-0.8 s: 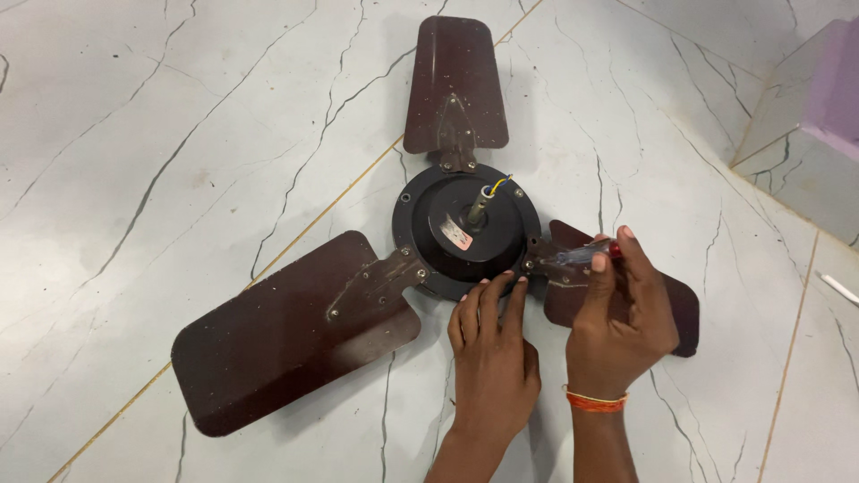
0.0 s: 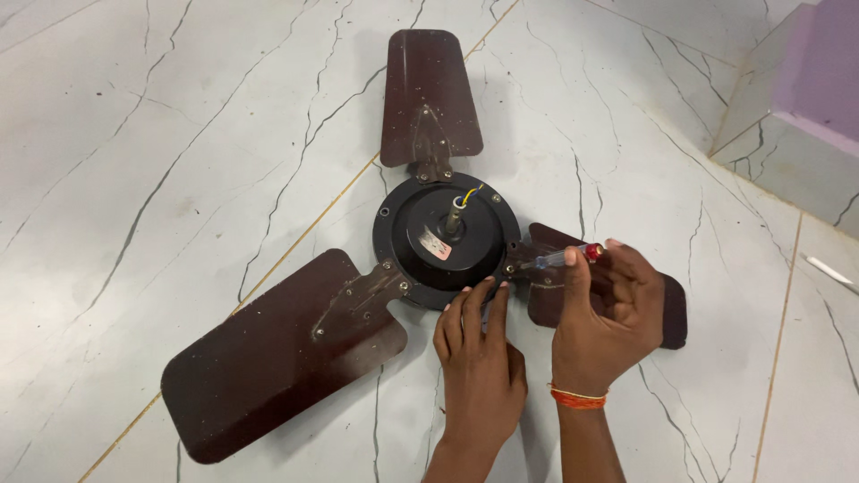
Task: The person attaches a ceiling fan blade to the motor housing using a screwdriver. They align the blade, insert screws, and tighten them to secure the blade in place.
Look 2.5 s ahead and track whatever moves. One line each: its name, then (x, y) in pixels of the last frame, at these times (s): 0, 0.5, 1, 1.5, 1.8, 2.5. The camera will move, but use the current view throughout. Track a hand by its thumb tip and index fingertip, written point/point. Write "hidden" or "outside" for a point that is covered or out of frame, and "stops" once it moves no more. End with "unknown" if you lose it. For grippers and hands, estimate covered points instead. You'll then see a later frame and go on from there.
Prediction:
right hand: (572, 256)/(605, 246) (585, 260)/(606, 240) (558, 266)/(581, 248) (568, 260)/(602, 257) (574, 262)/(602, 253) (568, 268)/(595, 259)

